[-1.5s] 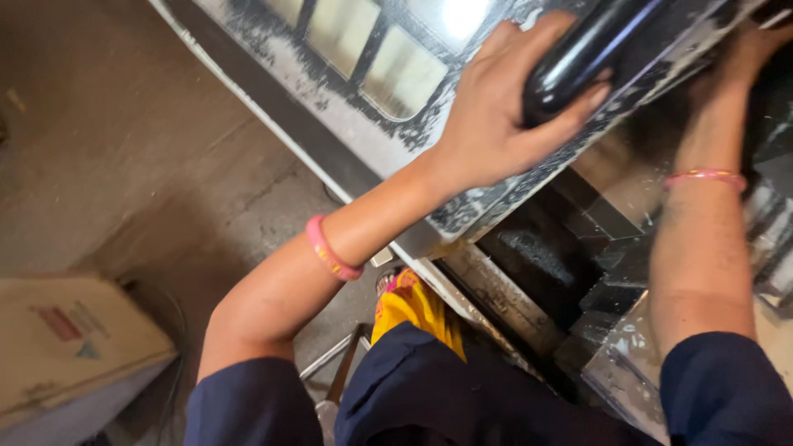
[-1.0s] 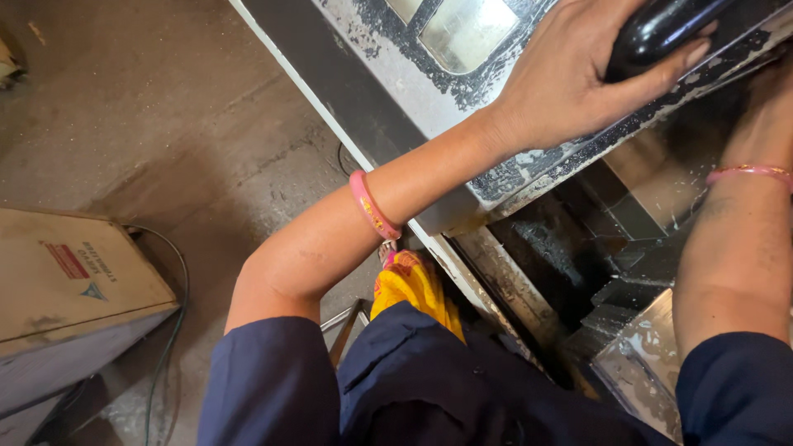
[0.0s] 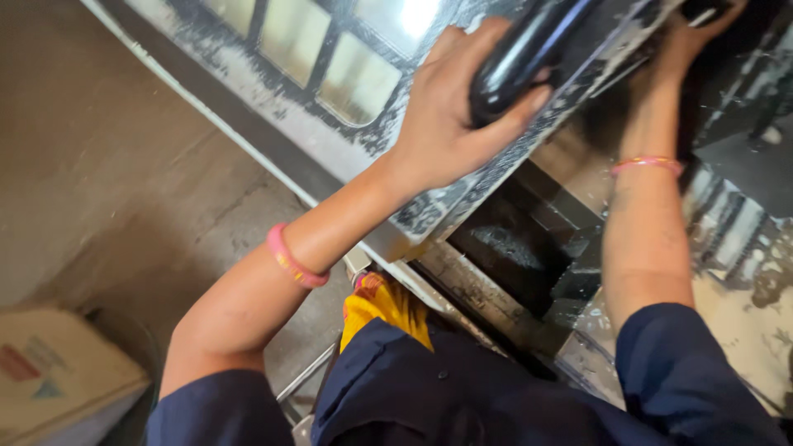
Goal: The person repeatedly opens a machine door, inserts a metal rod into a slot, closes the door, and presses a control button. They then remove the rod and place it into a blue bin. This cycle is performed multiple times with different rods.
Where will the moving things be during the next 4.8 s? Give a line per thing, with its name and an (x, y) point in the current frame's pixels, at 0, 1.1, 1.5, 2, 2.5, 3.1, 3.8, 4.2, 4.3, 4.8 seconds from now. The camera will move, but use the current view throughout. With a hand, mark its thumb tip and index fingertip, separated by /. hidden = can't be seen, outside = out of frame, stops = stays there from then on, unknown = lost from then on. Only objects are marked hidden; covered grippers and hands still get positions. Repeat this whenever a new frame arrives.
sliding machine door with window grid and black handle: (372, 87) (379, 9) outside outside outside outside outside outside outside outside
steel rod with machined end: (634, 67) (638, 54) (643, 61) (675, 23) (685, 16) outside outside outside outside outside
left hand: (542, 98)/(532, 44) (529, 109)/(521, 86) (526, 120)/(516, 97) (494, 186)/(481, 170) (476, 182)/(468, 162) (527, 152)/(522, 126) (503, 195)/(491, 176) (501, 197)/(485, 180) (508, 189)/(490, 173) (562, 155)/(557, 121)
right hand: (668, 4)/outside (647, 6)/outside (646, 12)/outside (659, 4)/(662, 11) outside/(668, 8) outside (778, 74)/(791, 69) outside outside outside

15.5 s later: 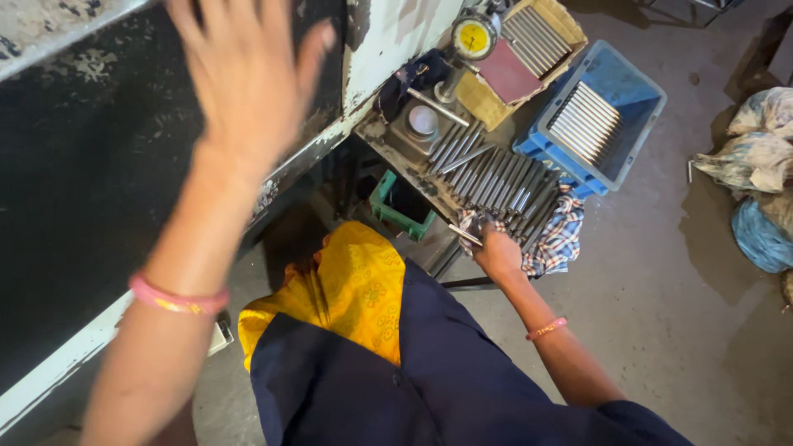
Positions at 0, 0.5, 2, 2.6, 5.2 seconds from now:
steel rod with machined end: (472, 238) (474, 181) (526, 179) (588, 145) hidden
small dark metal gauge: (486, 225) (444, 197) (414, 190) (487, 246) hidden
left hand: (336, 61)/outside (414, 177)/(437, 172) (412, 177)/(423, 193) (479, 245)/(491, 232) unknown
right hand: (475, 245)/(485, 235) (463, 207)/(463, 200) (532, 187)/(522, 217) (590, 152)/(594, 145) (446, 195)/(451, 181)

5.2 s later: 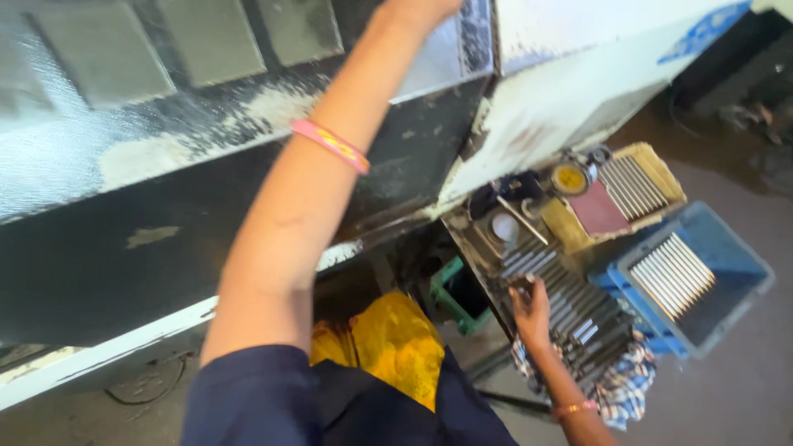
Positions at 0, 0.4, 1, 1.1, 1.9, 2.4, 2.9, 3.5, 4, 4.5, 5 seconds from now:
right hand: (513, 291)/(522, 279) (503, 292)/(514, 276) (530, 318)/(525, 306) (532, 316)/(524, 307) (543, 271)/(520, 288) (537, 270)/(518, 290) stops

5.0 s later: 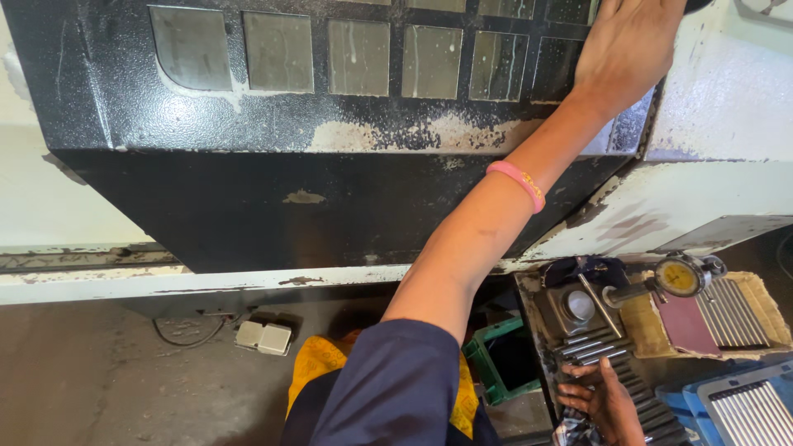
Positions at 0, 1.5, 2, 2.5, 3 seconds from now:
left hand: (665, 23)/outside (675, 34)/outside (656, 39)/outside (655, 47)/(664, 6) (667, 46)/(665, 14)

